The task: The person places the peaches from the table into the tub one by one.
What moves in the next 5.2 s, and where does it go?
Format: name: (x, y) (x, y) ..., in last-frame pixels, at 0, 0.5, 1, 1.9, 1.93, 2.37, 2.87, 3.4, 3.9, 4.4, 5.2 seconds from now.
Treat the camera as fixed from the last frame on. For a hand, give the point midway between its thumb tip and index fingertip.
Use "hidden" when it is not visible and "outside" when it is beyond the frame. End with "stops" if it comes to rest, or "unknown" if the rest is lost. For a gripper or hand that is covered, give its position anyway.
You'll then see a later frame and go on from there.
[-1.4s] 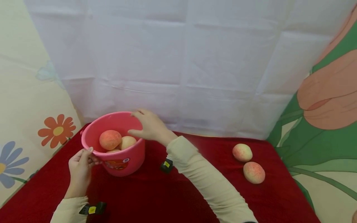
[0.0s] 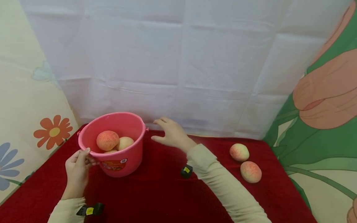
right hand: (153, 131) (162, 134) (170, 135) (188, 136) (189, 136) (195, 134) (203, 133) (211, 134) (219, 136) (226, 139) (233, 145)

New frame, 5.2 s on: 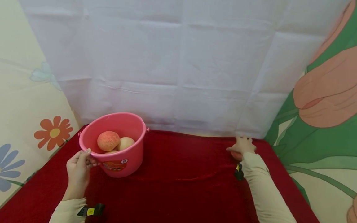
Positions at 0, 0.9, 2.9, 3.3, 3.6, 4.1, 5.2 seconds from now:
pink and pale yellow peach: (238, 154) (237, 150) (239, 143) (238, 140) (238, 137) (237, 134) (224, 128)
right hand: (234, 144) (234, 150) (236, 142) (236, 139) (235, 135) (235, 132) (221, 126)

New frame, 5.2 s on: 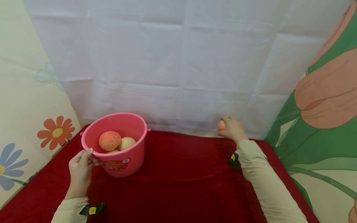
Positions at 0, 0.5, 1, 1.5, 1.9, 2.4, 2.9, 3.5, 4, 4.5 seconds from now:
pink and pale yellow peach: (224, 127) (220, 125) (214, 123) (208, 122) (204, 121) (198, 122) (191, 122) (184, 121) (174, 119) hidden
right hand: (222, 127) (218, 124) (212, 123) (206, 122) (202, 121) (195, 122) (189, 121) (181, 121) (171, 119) unknown

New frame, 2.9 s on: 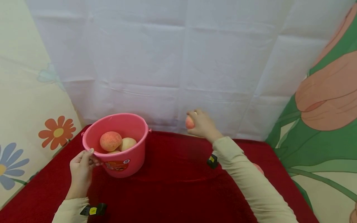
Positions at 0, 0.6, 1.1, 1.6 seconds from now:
pink and pale yellow peach: (192, 123) (185, 122) (175, 120) hidden
right hand: (189, 122) (182, 122) (172, 120) unknown

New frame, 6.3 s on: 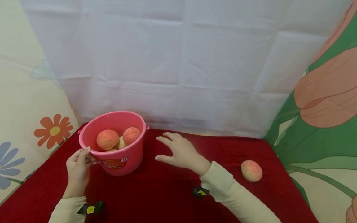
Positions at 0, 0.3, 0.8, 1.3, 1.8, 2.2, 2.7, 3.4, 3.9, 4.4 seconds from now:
right hand: (157, 149) (164, 155) (177, 162) (195, 165) (209, 168) (218, 170) (234, 168) (242, 171) (245, 174) (247, 172)

